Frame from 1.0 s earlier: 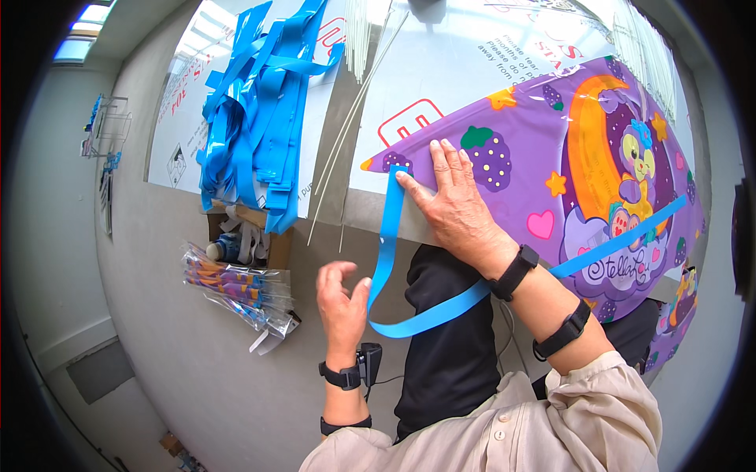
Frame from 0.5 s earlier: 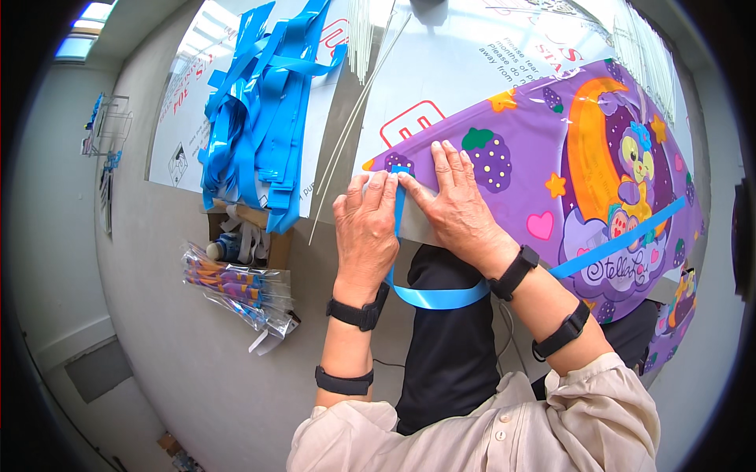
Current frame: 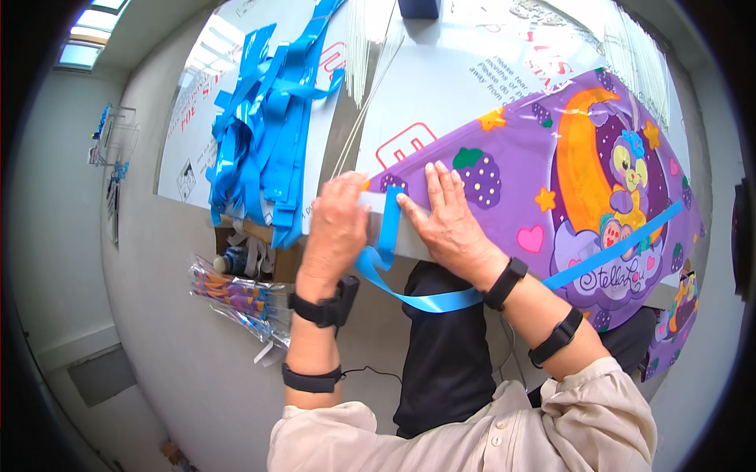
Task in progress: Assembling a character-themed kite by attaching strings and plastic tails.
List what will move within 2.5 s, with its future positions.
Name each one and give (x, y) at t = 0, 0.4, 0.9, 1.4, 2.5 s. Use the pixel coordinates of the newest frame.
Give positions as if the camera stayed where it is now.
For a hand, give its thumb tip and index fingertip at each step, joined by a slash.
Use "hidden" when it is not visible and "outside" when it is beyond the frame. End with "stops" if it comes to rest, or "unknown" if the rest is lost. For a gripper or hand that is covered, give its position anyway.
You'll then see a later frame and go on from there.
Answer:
long blue plastic tail ribbon: (443, 303) (445, 299) (441, 296) (438, 293) (439, 288)
small piece of clear tape: hidden hidden hidden outside (391, 183)
left hand: (364, 202)/(366, 173) outside outside outside (386, 179)/(384, 178)

